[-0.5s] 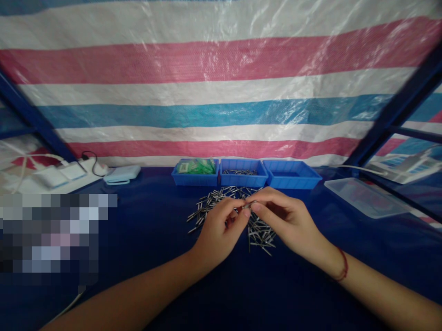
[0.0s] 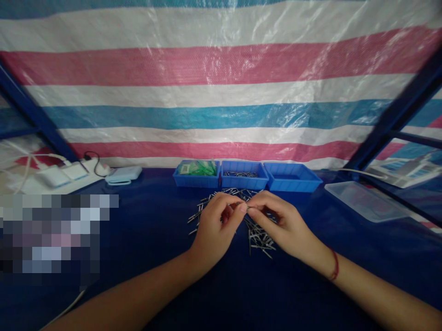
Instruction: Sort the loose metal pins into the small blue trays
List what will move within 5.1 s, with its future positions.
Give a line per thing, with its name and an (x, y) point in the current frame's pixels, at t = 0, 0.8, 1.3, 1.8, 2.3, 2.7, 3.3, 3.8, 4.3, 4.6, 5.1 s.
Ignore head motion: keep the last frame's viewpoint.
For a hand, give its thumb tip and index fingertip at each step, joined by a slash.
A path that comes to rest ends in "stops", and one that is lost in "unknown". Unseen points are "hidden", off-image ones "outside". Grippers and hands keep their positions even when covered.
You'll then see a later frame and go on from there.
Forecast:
silver metal pin: hidden hidden hidden hidden hidden hidden hidden hidden hidden (240, 191) (240, 201)
left hand: (242, 205)/(244, 205) (228, 198)/(235, 198) (218, 196)/(223, 194) (242, 197)/(239, 199) (241, 201)/(238, 204) (242, 203)/(238, 205) (241, 202)/(237, 205) (235, 203)/(236, 207) (234, 195)/(235, 198) (237, 190)/(240, 192) (238, 205)/(238, 199)
right hand: (251, 211)/(247, 213) (254, 192)/(256, 192) (250, 196)/(248, 202) (252, 198)/(246, 200) (251, 199)/(246, 203) (251, 200)/(245, 201) (251, 201)/(245, 201) (252, 201)/(245, 202) (252, 200)/(244, 202) (252, 200)/(247, 202) (244, 204)/(242, 203)

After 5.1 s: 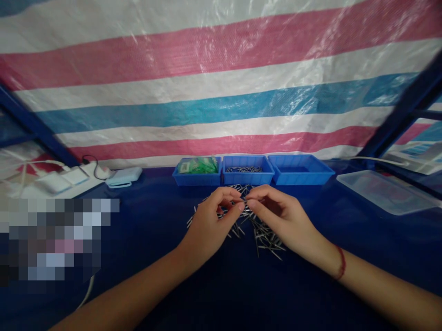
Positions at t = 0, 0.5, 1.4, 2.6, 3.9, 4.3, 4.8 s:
silver metal pin: (244, 200) (244, 202) (261, 171) hidden hidden hidden hidden
left hand: (242, 205)/(241, 198) (242, 207)/(244, 206) (240, 204)/(239, 189) (231, 201)/(230, 205) (244, 206)/(245, 206) (243, 206)/(246, 206) (242, 204)/(244, 203)
right hand: (248, 203)/(246, 202) (249, 205)/(248, 203) (264, 178)/(260, 179) (260, 191)/(253, 191) (247, 205)/(244, 201) stops

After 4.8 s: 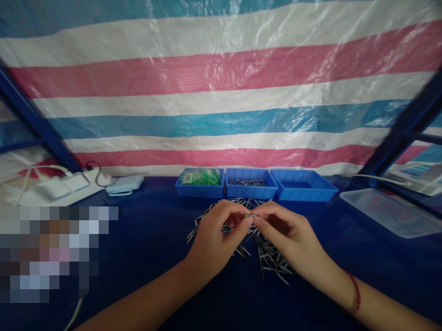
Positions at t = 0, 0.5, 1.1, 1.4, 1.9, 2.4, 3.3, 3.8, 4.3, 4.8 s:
silver metal pin: (251, 215) (261, 193) hidden hidden hidden hidden hidden hidden hidden hidden
silver metal pin: hidden hidden hidden hidden (252, 213) (247, 221) (248, 219) (246, 221) hidden hidden
left hand: (247, 220)/(250, 219) (245, 216)/(242, 205) (244, 199)/(243, 205) (252, 208)/(244, 210) (249, 212)/(249, 214) (246, 226)/(246, 226) (245, 224)/(246, 225) (245, 223)/(243, 221) (242, 225)/(245, 216) (239, 209)/(244, 209)
right hand: (254, 221)/(250, 219) (265, 200)/(258, 200) (270, 197)/(266, 194) (266, 203)/(261, 202) (257, 215)/(252, 218) (251, 226)/(245, 225) (253, 224)/(245, 220) (251, 226)/(243, 229) (275, 190)/(273, 185) (277, 195)/(273, 201)

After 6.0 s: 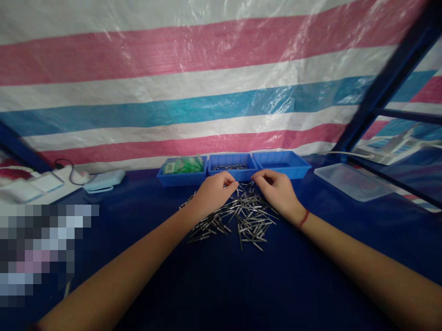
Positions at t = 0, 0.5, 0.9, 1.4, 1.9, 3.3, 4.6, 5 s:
silver metal pin: (241, 184) (205, 202) (211, 209) (207, 212) (211, 209) hidden hidden hidden
left hand: (236, 185)/(235, 187) (206, 206)/(204, 208) (214, 215)/(214, 214) (211, 216)/(214, 218) (209, 215)/(208, 218) (243, 202)/(246, 201) (256, 195)/(253, 197) (250, 189)/(245, 193)
right hand: (254, 176)/(251, 183) (208, 202)/(207, 210) (210, 209)/(208, 209) (207, 217)/(201, 212) (216, 211)/(211, 212) (263, 178)/(262, 182) (263, 185)/(260, 191) (263, 191)/(262, 197)

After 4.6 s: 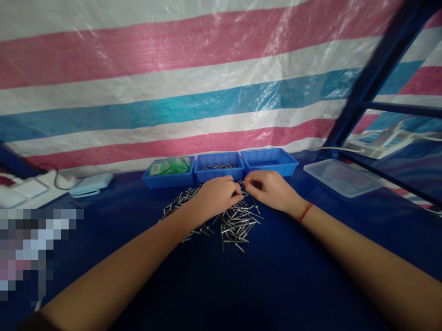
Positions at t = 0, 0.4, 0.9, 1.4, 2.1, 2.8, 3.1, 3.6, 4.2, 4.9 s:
silver metal pin: hidden hidden (229, 184) (216, 202) (216, 206) (218, 180) hidden hidden hidden hidden
left hand: (242, 196)/(239, 197) (235, 190)/(231, 194) (224, 185)/(226, 192) (213, 205)/(219, 210) (214, 211)/(217, 212) (205, 203)/(200, 191) (191, 191)/(193, 186) (215, 202)/(219, 202) (238, 195)/(238, 198) (233, 198)/(235, 204)
right hand: (248, 185)/(246, 191) (249, 191)/(248, 197) (236, 194)/(232, 198) (218, 203)/(215, 202) (216, 209)/(211, 207) (221, 184)/(221, 189) (229, 163)/(230, 163) (248, 179)/(245, 181) (249, 182)/(243, 185) (248, 183)/(243, 188)

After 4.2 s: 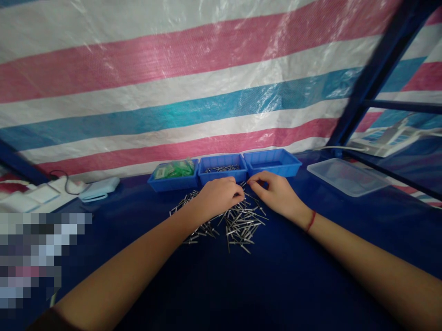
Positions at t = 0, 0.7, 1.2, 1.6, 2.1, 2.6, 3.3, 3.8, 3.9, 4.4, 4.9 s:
silver metal pin: hidden hidden hidden hidden (236, 197) (221, 214) (221, 215) (221, 210) (222, 211) (211, 202) (224, 171)
left hand: (242, 197)/(242, 199) (238, 200)/(239, 205) (238, 206)/(237, 208) (239, 212)/(235, 214) (231, 200)/(231, 203) (221, 218)/(221, 212) (217, 218)/(219, 218) (215, 215)/(219, 212) (216, 216)/(221, 214) (205, 203)/(211, 199) (186, 196)/(193, 198)
right hand: (252, 183)/(247, 186) (252, 185)/(247, 189) (250, 186)/(246, 191) (250, 186)/(245, 190) (242, 192)/(240, 198) (225, 217)/(224, 226) (221, 218)/(223, 228) (223, 217)/(223, 211) (224, 217)/(223, 213) (214, 201)/(218, 207) (225, 177)/(229, 174)

